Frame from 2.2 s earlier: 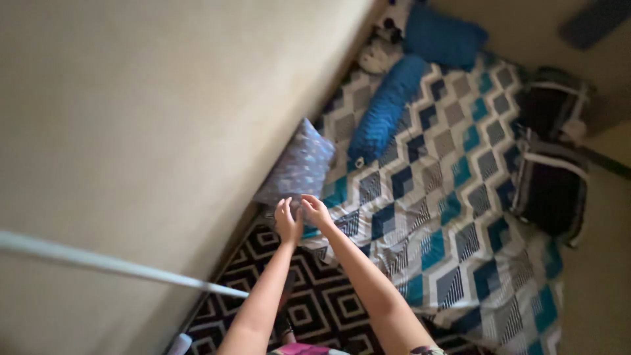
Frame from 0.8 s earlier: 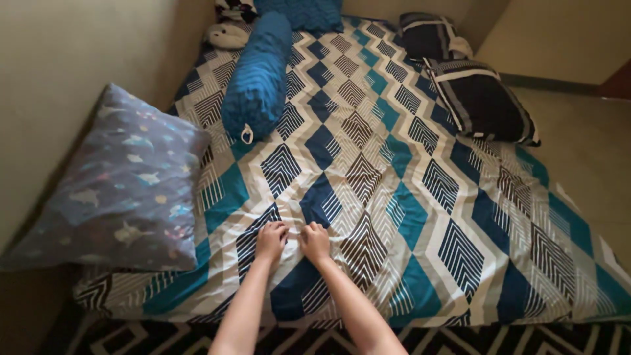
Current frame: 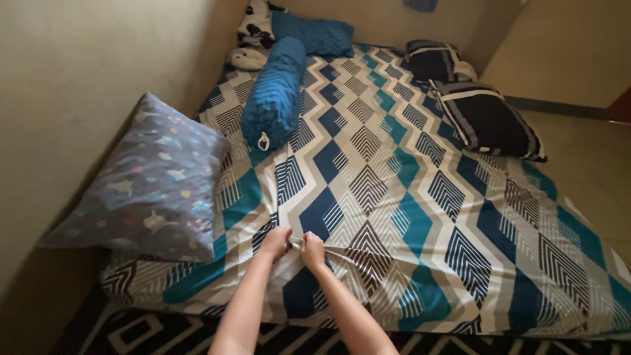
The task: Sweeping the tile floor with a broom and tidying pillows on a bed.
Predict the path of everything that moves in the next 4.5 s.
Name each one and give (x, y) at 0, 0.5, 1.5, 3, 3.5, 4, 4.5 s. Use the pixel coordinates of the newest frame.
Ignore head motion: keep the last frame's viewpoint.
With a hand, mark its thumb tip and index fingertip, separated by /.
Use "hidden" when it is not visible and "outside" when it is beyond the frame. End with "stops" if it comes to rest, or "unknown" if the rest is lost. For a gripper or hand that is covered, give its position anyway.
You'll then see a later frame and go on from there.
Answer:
grey patterned pillow: (153, 184) (152, 184) (253, 213) (341, 204) stops
geometric patterned bed sheet: (360, 182) (363, 193) (377, 188) (360, 143) (351, 142) (342, 141) (336, 143)
left hand: (289, 238)/(288, 236) (217, 249)/(210, 253) (290, 230)/(293, 236) (206, 258)/(210, 255) (201, 255)/(202, 252) (159, 271)/(141, 261) (117, 259)/(117, 262)
right hand: (301, 237)/(304, 238) (275, 265)/(280, 250) (322, 219)/(295, 219) (256, 264)/(267, 251) (249, 253)/(252, 256) (212, 285)/(223, 273) (204, 284)/(210, 282)

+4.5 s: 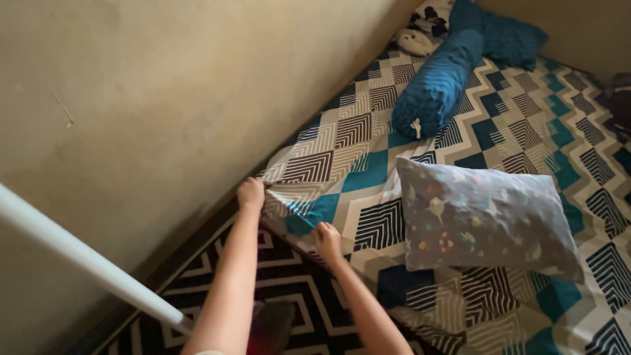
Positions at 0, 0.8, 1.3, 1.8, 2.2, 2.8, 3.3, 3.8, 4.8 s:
grey patterned pillow: (485, 219) (485, 219) (485, 219) (485, 219) (485, 219) (485, 219) (485, 219) (484, 223) (355, 168)
geometric patterned bed sheet: (503, 158) (493, 155) (491, 155) (488, 161) (488, 164) (490, 166) (490, 163) (487, 212) (487, 212)
left hand: (258, 178)/(256, 181) (248, 192)/(248, 201) (249, 203)/(246, 205) (243, 208)/(241, 210) (254, 218)/(252, 220) (302, 214)/(276, 207) (308, 211)/(269, 218) (432, 227)/(421, 222) (336, 222)/(336, 212)
right hand: (313, 230)/(318, 230) (301, 248)/(302, 240) (286, 261)/(283, 253) (281, 267)/(279, 261) (311, 288)/(309, 279) (341, 269)/(340, 252) (336, 278)/(347, 254) (466, 255)/(462, 246) (379, 196)/(384, 186)

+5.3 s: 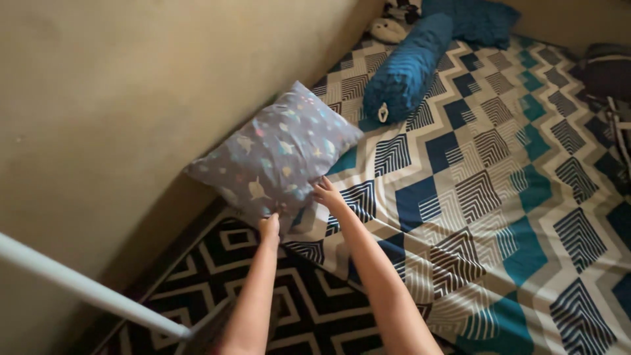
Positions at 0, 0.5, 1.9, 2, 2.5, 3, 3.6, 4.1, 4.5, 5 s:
grey patterned pillow: (276, 153) (288, 159) (288, 159) (288, 159) (288, 159) hidden hidden hidden hidden hidden
blue chevron bolster: (407, 69) (407, 69) (407, 69) (407, 69) (407, 69) (411, 81) (403, 93) (404, 82) (394, 45) (369, 71)
left hand: (279, 203)/(258, 198) (334, 197)/(297, 182) (413, 126)/(373, 123) (405, 120)/(368, 117) (397, 119)/(360, 123) (389, 125)/(370, 121) (374, 140)/(363, 142) (382, 127)/(379, 127) (377, 91)/(372, 86) (338, 107)/(318, 105)
right hand: (315, 185)/(321, 174) (366, 190)/(368, 181) (431, 148)/(432, 150) (425, 141)/(427, 143) (400, 127)/(408, 123) (392, 128)/(406, 124) (397, 107)/(424, 103) (405, 88)/(411, 77) (400, 42)/(406, 26) (359, 107)/(357, 94)

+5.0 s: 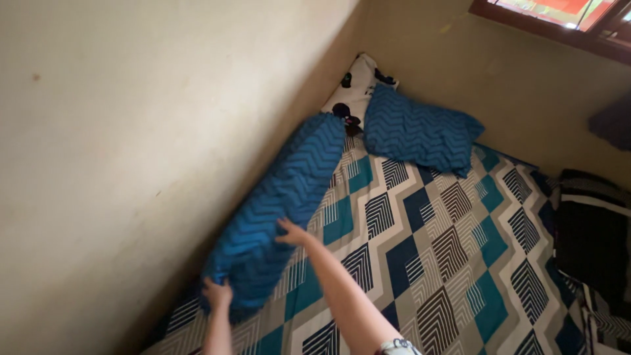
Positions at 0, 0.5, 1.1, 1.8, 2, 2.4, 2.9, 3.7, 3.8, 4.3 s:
blue chevron bolster: (276, 212) (269, 212) (326, 165) stops
black striped pillow: (606, 330) (606, 330) (606, 330) (606, 330) (606, 330) (606, 330) (606, 330) outside outside outside
left hand: (228, 268)/(199, 266) (217, 281)/(186, 277) (353, 252)/(339, 225) (498, 313)/(480, 268) (518, 325)/(496, 278) outside/(562, 315) outside/(605, 354) outside outside outside
right hand: (274, 241)/(276, 217) (296, 244)/(301, 223) (401, 264)/(422, 253) outside outside outside outside outside outside outside

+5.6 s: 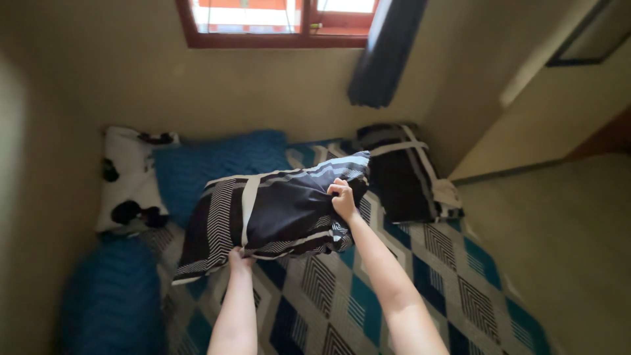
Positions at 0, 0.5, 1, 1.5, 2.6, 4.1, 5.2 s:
black striped pillow: (276, 215) (260, 194) (254, 163) (236, 160) (218, 205) stops
left hand: (241, 239)/(245, 236) (226, 216)/(230, 213) (224, 191)/(227, 188) (218, 184)/(220, 181) (289, 151)/(266, 165) (391, 191)/(389, 198) (387, 185)/(385, 187)
right hand: (335, 198)/(330, 193) (325, 173)/(322, 173) (306, 144)/(303, 142) (289, 149)/(284, 145) (336, 173)/(343, 155) (415, 219)/(428, 210) (400, 216)/(412, 206)

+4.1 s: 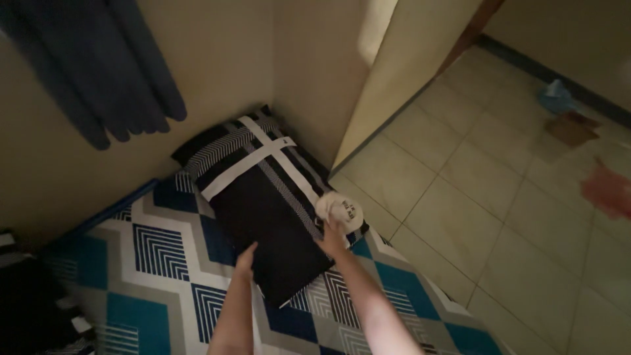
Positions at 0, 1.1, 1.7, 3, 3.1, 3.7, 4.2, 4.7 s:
black striped pillow: (268, 202) (278, 200) (279, 228) (180, 211) (194, 215) (203, 211) stops
cream cap with lettering: (339, 211) (325, 212) (336, 231) (215, 146) (218, 162) (224, 167) stops
left hand: (260, 232)/(264, 236) (251, 224)/(251, 222) (234, 231)/(247, 229) (157, 256)/(184, 267) (138, 262)/(162, 253) (163, 268)/(138, 272) (188, 256)/(155, 259) (280, 248)/(256, 224)
right hand: (313, 239)/(324, 216) (292, 245)/(303, 221) (326, 261)/(320, 244) (237, 178)/(224, 165) (246, 194)/(234, 174) (239, 231)/(236, 205) (253, 248)/(253, 223) (325, 259)/(339, 234)

